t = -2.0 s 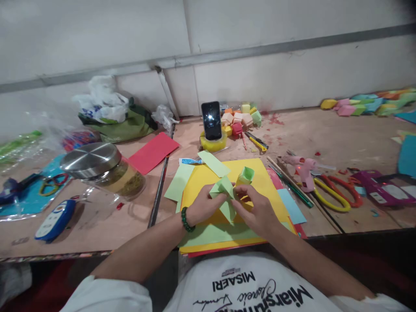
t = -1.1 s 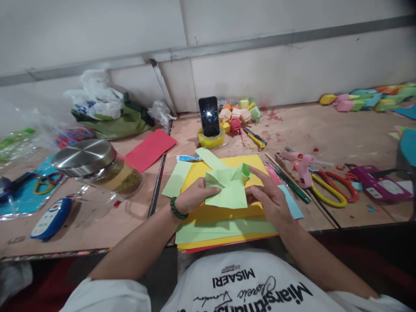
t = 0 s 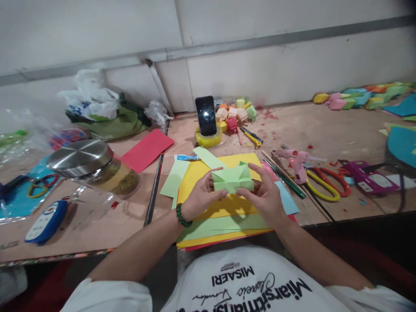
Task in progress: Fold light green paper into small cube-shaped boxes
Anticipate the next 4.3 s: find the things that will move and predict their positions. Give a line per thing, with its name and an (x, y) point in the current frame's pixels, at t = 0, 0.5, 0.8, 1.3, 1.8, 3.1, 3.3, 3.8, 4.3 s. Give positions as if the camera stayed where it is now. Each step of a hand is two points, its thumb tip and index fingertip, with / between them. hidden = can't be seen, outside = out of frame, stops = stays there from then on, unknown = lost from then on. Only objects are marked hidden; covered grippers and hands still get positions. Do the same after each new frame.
light green origami paper: (232, 180) (230, 181) (228, 182) (227, 187) (230, 190) (232, 179) (232, 181) (232, 178) (229, 184)
left hand: (232, 191)/(225, 171) (234, 193)/(221, 203) (230, 195)/(214, 203) (222, 175)/(216, 182) (228, 195)/(222, 163) (227, 194)/(230, 182) (228, 193)/(230, 188) (231, 188)/(218, 164) (218, 180)/(220, 187)
right hand: (237, 188)/(245, 166) (235, 191)/(243, 170) (247, 186)/(248, 172) (237, 192)/(235, 196) (240, 185)/(242, 177) (241, 195)/(238, 186) (241, 193)/(239, 190) (239, 189)/(249, 181) (247, 193)/(241, 192)

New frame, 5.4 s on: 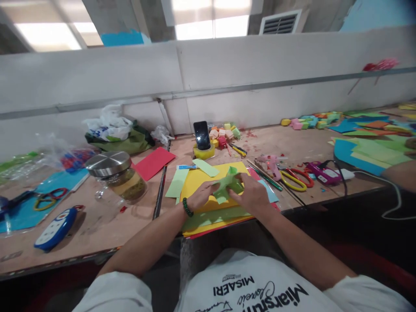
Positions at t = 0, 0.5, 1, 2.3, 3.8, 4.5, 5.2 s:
light green origami paper: (227, 185) (221, 183) (229, 191) (216, 174) (211, 170) (210, 194) (208, 191)
left hand: (224, 183)/(225, 190) (218, 180)/(216, 193) (222, 186)/(216, 194) (206, 173)/(207, 161) (209, 172)/(208, 175) (208, 191)/(210, 187) (209, 181)/(208, 186)
right hand: (228, 187)/(234, 179) (235, 183)/(234, 186) (242, 179)/(238, 171) (216, 175)/(212, 165) (215, 170)/(216, 157) (215, 182)/(214, 182) (217, 180)/(215, 181)

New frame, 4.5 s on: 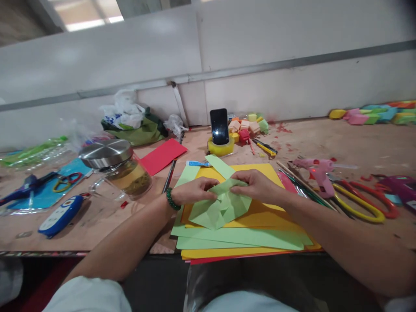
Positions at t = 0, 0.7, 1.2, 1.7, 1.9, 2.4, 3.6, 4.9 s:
light green origami paper: (222, 204) (220, 199) (220, 201) (229, 180) (228, 180) (227, 189) (229, 213) (226, 195)
left hand: (220, 201)/(223, 194) (221, 187)/(220, 192) (220, 188)/(219, 196) (213, 184)/(224, 172) (213, 185)/(219, 186) (217, 195)/(220, 197) (222, 197)/(224, 199) (220, 180)/(222, 184)
right hand: (231, 189)/(229, 188) (233, 186)/(231, 186) (240, 184)/(229, 188) (241, 181)/(237, 185) (243, 181)/(240, 187) (242, 188)/(234, 197) (229, 187)/(224, 171) (233, 180)/(232, 177)

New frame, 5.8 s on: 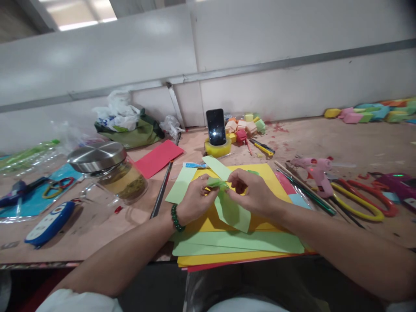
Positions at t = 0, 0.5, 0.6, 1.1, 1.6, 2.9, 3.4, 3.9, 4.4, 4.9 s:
light green origami paper: (228, 203) (229, 206) (229, 209) (226, 215) (225, 218) (228, 212) (219, 220) (234, 172) (227, 190) (227, 203)
left hand: (218, 187)/(221, 195) (216, 192)/(225, 197) (217, 194)/(227, 199) (219, 194)/(221, 203) (217, 196)/(223, 200) (216, 179)/(226, 170) (224, 195)/(224, 169) (232, 200)/(224, 166) (215, 194)/(211, 202) (213, 199)/(218, 206)
right hand: (227, 190)/(230, 187) (228, 190)/(225, 185) (228, 191)/(226, 191) (229, 190)/(227, 192) (222, 195)/(224, 196) (230, 189)/(230, 191) (228, 196)/(227, 197) (226, 176)/(232, 178) (225, 187)/(229, 168) (230, 190)/(223, 188)

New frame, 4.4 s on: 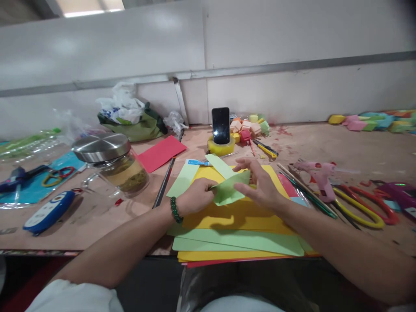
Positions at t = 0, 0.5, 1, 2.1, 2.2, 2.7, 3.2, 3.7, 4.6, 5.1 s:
light green origami paper: (231, 188) (229, 202) (228, 201) (223, 190) (224, 191) (226, 198) (225, 199) (225, 200) (223, 184) (224, 187)
left hand: (218, 192)/(214, 200) (215, 196)/(220, 204) (215, 195)/(214, 203) (215, 193)/(223, 177) (217, 195)/(224, 177) (218, 197)/(224, 194) (221, 197)/(225, 196) (219, 196)/(223, 196) (227, 187)/(223, 189) (229, 189)/(226, 191)
right hand: (229, 185)/(233, 166) (233, 189)/(226, 186) (237, 192)/(229, 191) (230, 186)/(229, 190) (230, 187)/(229, 191) (229, 193)/(227, 194) (231, 191)/(220, 177) (229, 191)/(220, 180) (234, 173)/(231, 170) (231, 182)/(231, 175)

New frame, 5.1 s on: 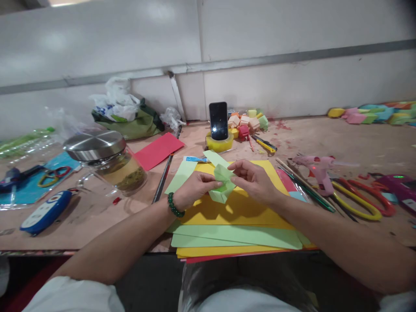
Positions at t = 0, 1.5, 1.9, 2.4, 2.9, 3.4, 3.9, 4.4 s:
light green origami paper: (222, 183) (229, 189) (227, 189) (224, 180) (226, 188) (230, 194) (228, 188) (224, 180)
left hand: (227, 185)/(224, 188) (224, 190)/(230, 182) (225, 187)/(227, 188) (225, 180)/(224, 184) (222, 185)/(226, 189) (219, 192)/(225, 196) (222, 188)/(224, 195) (218, 180)/(220, 186)
right hand: (228, 178)/(229, 171) (235, 184)/(223, 177) (229, 183)/(221, 171) (235, 175)/(234, 179) (228, 183)/(231, 188) (226, 190)/(218, 180) (238, 171)/(240, 161) (229, 179)/(230, 182)

